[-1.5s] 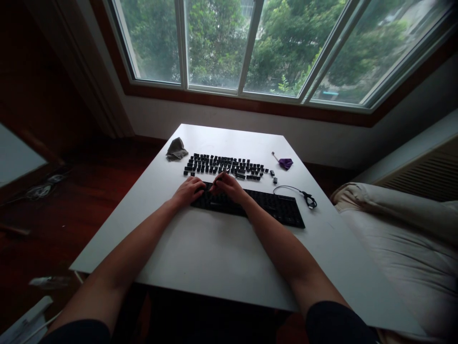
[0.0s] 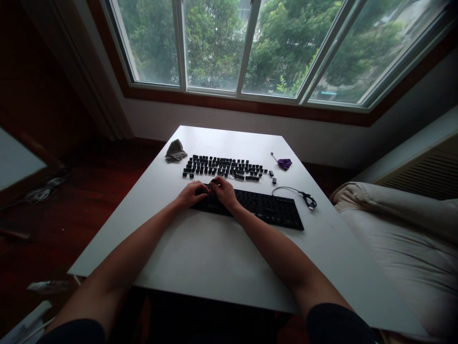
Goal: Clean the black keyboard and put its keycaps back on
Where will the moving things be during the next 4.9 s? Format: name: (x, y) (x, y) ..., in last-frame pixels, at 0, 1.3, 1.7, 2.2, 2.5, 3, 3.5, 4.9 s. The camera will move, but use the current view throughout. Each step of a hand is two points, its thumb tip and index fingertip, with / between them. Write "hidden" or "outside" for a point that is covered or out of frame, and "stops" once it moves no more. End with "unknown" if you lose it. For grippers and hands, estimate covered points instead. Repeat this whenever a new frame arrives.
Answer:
wire keycap puller: (212, 183) (215, 183) (218, 181) (219, 180) (219, 181) (221, 181) (220, 181) (232, 183)
small black keycap: (205, 190) (203, 190) (204, 189) (201, 190) (200, 188) (199, 176) stops
left hand: (206, 195)/(208, 191) (205, 194)/(208, 188) (204, 192)/(206, 189) (201, 194)/(204, 188) (198, 191)/(202, 188) (197, 178)/(199, 176) (198, 178)/(200, 174) (214, 210)/(215, 206)
right hand: (210, 183)/(212, 184) (214, 182)/(216, 184) (216, 181)/(217, 183) (217, 181)/(217, 183) (217, 181)/(218, 183) (217, 181)/(218, 183) (217, 182)/(218, 183) (230, 185)/(234, 186)

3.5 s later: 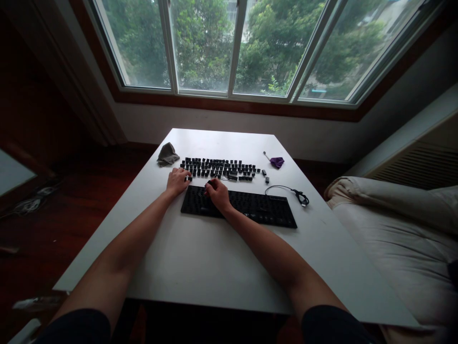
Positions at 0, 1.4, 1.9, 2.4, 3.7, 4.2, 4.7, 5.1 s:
wire keycap puller: (210, 183) (222, 185) (219, 194) (208, 195) (214, 201) (208, 203) (209, 202) (219, 197)
left hand: (189, 180)/(191, 177) (205, 213)/(206, 209) (201, 212)/(203, 208) (195, 213)/(200, 205) (200, 214)/(200, 210) (200, 214)/(200, 210) (200, 213)/(200, 209) (200, 206)/(200, 207)
right hand: (207, 184)/(208, 186) (220, 187)/(225, 187) (220, 189)/(218, 189) (211, 194)/(208, 195) (212, 198)/(213, 202) (209, 214)/(210, 215) (209, 211)/(210, 209) (213, 200)/(214, 200)

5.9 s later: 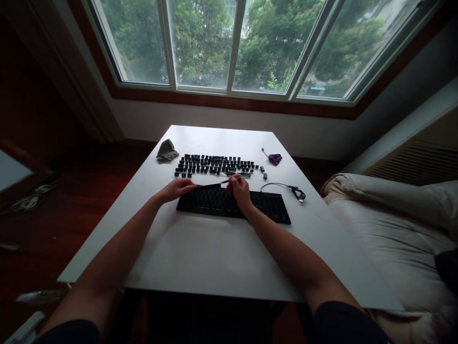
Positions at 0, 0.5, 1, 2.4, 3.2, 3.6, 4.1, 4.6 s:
black keyboard: (233, 204) (233, 204) (233, 204) (227, 200) (214, 199) (214, 203) stops
wire keycap puller: (229, 182) (229, 182) (228, 183) (237, 179) (218, 184) (216, 185) (208, 187) (211, 195)
long black spacebar keycap: (206, 186) (207, 175) stops
left hand: (195, 188)/(196, 189) (196, 176)/(195, 176) (197, 175)/(199, 173) (209, 203)/(212, 192) (204, 199)/(206, 190) (204, 199)/(205, 190) (207, 201)/(209, 191) (208, 201)/(209, 193)
right hand: (232, 177)/(231, 181) (227, 179)/(228, 183) (227, 180)/(227, 183) (234, 176)/(235, 177) (218, 186)/(217, 184) (212, 187)/(213, 193) (205, 190)/(208, 196) (209, 203)/(211, 205)

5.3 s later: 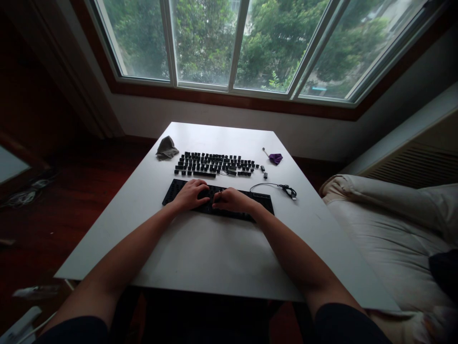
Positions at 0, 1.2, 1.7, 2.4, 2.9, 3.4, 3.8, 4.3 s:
wire keycap puller: (216, 196) (223, 184) (225, 185) (224, 185) (225, 184) (225, 184) (227, 186) (242, 175)
small black keycap: hidden (215, 192) (214, 192) (214, 192) (214, 191) (208, 187) (200, 174) (222, 177)
left hand: (208, 199)/(210, 191) (214, 197)/(214, 191) (210, 195)/(213, 191) (212, 197)/(216, 190) (212, 197)/(216, 191) (209, 190)/(211, 185) (203, 175)/(202, 172) (226, 176)/(223, 175)
right hand: (214, 208)/(215, 207) (218, 186)/(219, 189) (218, 188)/(217, 190) (218, 187)/(218, 190) (220, 183)/(221, 189) (220, 184)/(221, 190) (223, 182)/(224, 188) (242, 172)/(240, 179)

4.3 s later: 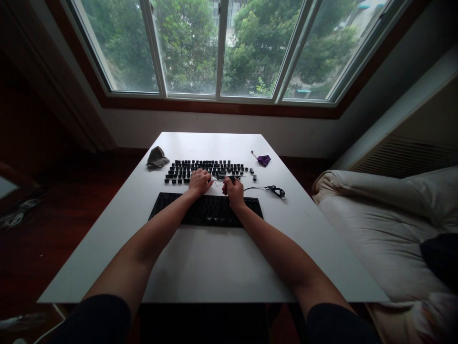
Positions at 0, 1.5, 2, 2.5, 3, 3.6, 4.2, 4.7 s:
wire keycap puller: (227, 180) (228, 179) (217, 180) (211, 189) (205, 196) (206, 201) (203, 200) (208, 198)
left hand: (213, 181)/(211, 181) (209, 182)/(210, 184) (206, 212)/(210, 198) (203, 208)/(208, 196) stops
right hand: (226, 177)/(225, 183) (230, 175)/(224, 181) (215, 180)/(213, 182) (206, 198)/(207, 198) (202, 206)/(199, 200) (205, 215)/(206, 213) (202, 211)/(205, 213) (205, 208)/(206, 212)

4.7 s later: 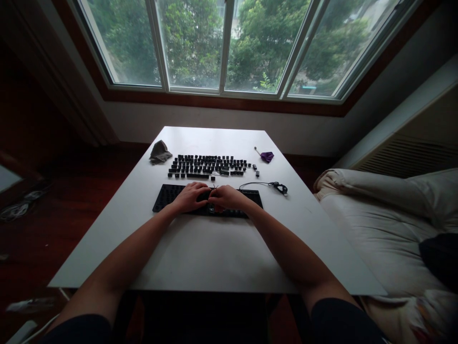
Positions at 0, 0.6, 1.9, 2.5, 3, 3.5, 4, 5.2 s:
wire keycap puller: (213, 192) (217, 191) (214, 195) (232, 179) (225, 180) (221, 181) stops
small black keycap: hidden hidden hidden (223, 193) (215, 192) stops
left hand: (207, 202)/(212, 191) (207, 202)/(212, 191) (207, 202)/(211, 192) (208, 202)/(212, 192) (214, 198)/(214, 191) (213, 196)/(213, 192) (210, 191)/(212, 192) (211, 197)/(216, 192)
right hand: (210, 202)/(210, 205) (210, 196)/(212, 200) (213, 205)/(213, 206) (223, 188)/(224, 190) (216, 183)/(219, 186) stops

